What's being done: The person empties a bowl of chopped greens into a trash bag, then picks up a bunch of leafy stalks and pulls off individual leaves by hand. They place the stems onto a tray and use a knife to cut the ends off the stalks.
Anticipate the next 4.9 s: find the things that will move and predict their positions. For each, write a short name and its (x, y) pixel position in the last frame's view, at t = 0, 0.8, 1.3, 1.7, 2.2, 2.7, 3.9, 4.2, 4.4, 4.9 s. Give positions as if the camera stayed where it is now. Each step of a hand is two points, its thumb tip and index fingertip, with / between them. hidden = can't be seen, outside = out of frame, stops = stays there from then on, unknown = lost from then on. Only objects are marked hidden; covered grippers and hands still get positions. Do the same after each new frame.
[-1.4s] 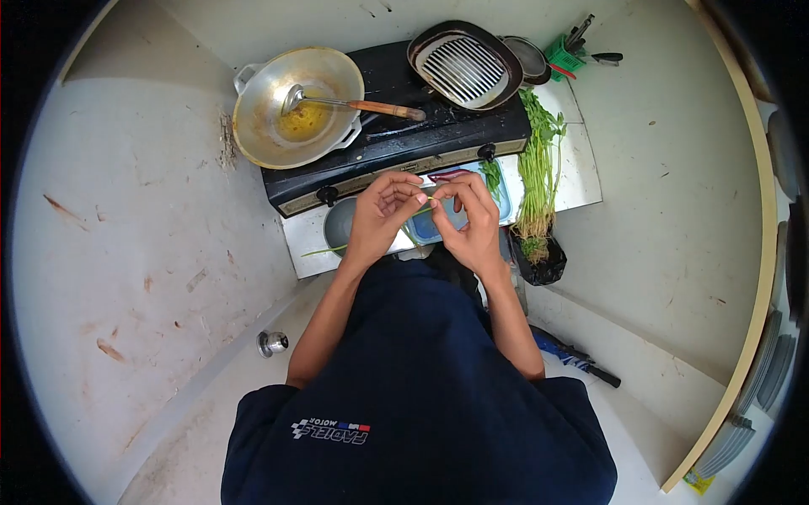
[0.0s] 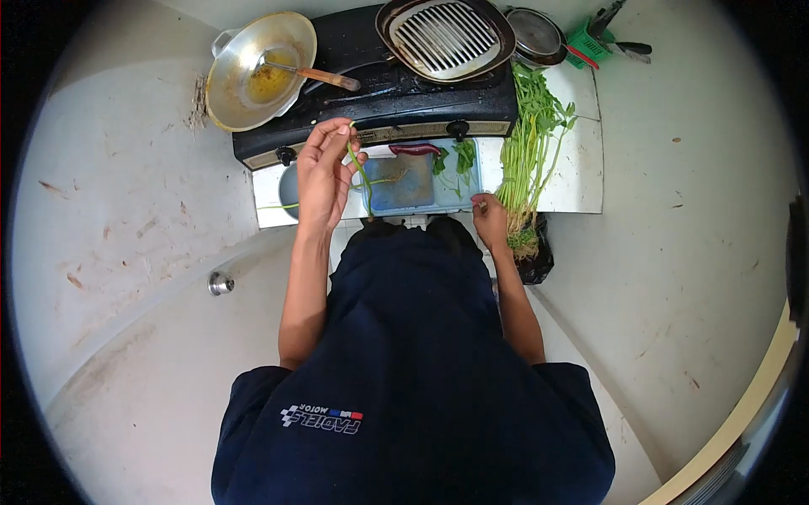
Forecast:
red-handled knife: (394, 149) (394, 149) (394, 149) (394, 149) (394, 149) (394, 149) (411, 149) (406, 151) (409, 151) (386, 157)
long green stalk: (360, 170) (322, 209) (317, 198) (318, 199) (341, 191) (341, 191) (341, 191) (341, 191) (341, 191) (330, 196)
left hand: (345, 131)/(350, 122) (241, 229)/(235, 222) (239, 211)/(241, 206) (237, 209)/(240, 198) (262, 169)/(268, 161) (373, 173)/(381, 164) (414, 167)/(424, 154) (411, 171)/(422, 156) (412, 172)/(421, 156) (354, 185)/(351, 172)
right hand: (475, 205)/(474, 199) (392, 211)/(393, 205) (383, 190)/(379, 183) (383, 187)/(376, 176) (412, 196)/(410, 185) (436, 188)/(439, 179) (439, 179)/(437, 164) (446, 172)/(444, 165) (436, 161)/(433, 148) (416, 169)/(407, 154)

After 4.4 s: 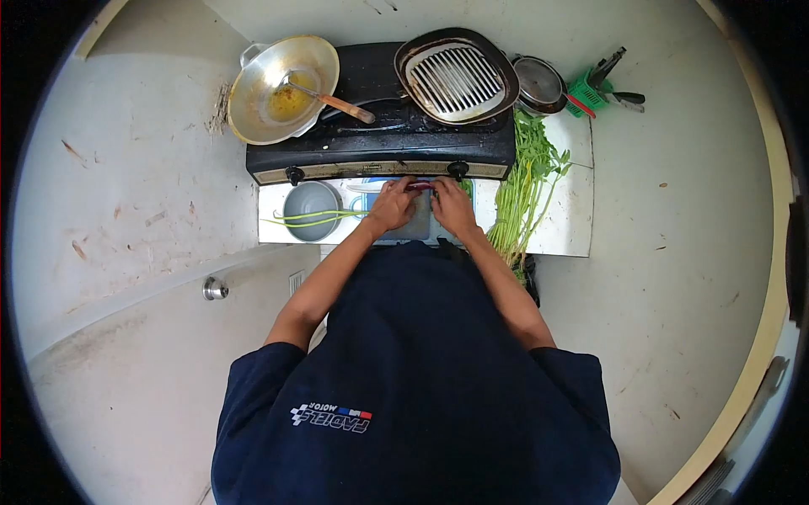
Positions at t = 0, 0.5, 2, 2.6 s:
red-handled knife: (411, 186) (389, 189) (421, 182) (445, 189)
long green stalk: (341, 217) (332, 220) (359, 210) (399, 221)
long green stalk: (341, 211) (347, 212) (400, 206) (418, 217)
left hand: (412, 206)/(421, 192) (357, 212)/(355, 199) (342, 211)/(349, 213) (389, 223)/(392, 226)
right hand: (435, 197)/(433, 185) (416, 204)/(408, 189) (372, 206)/(387, 221) (413, 220)/(429, 231)

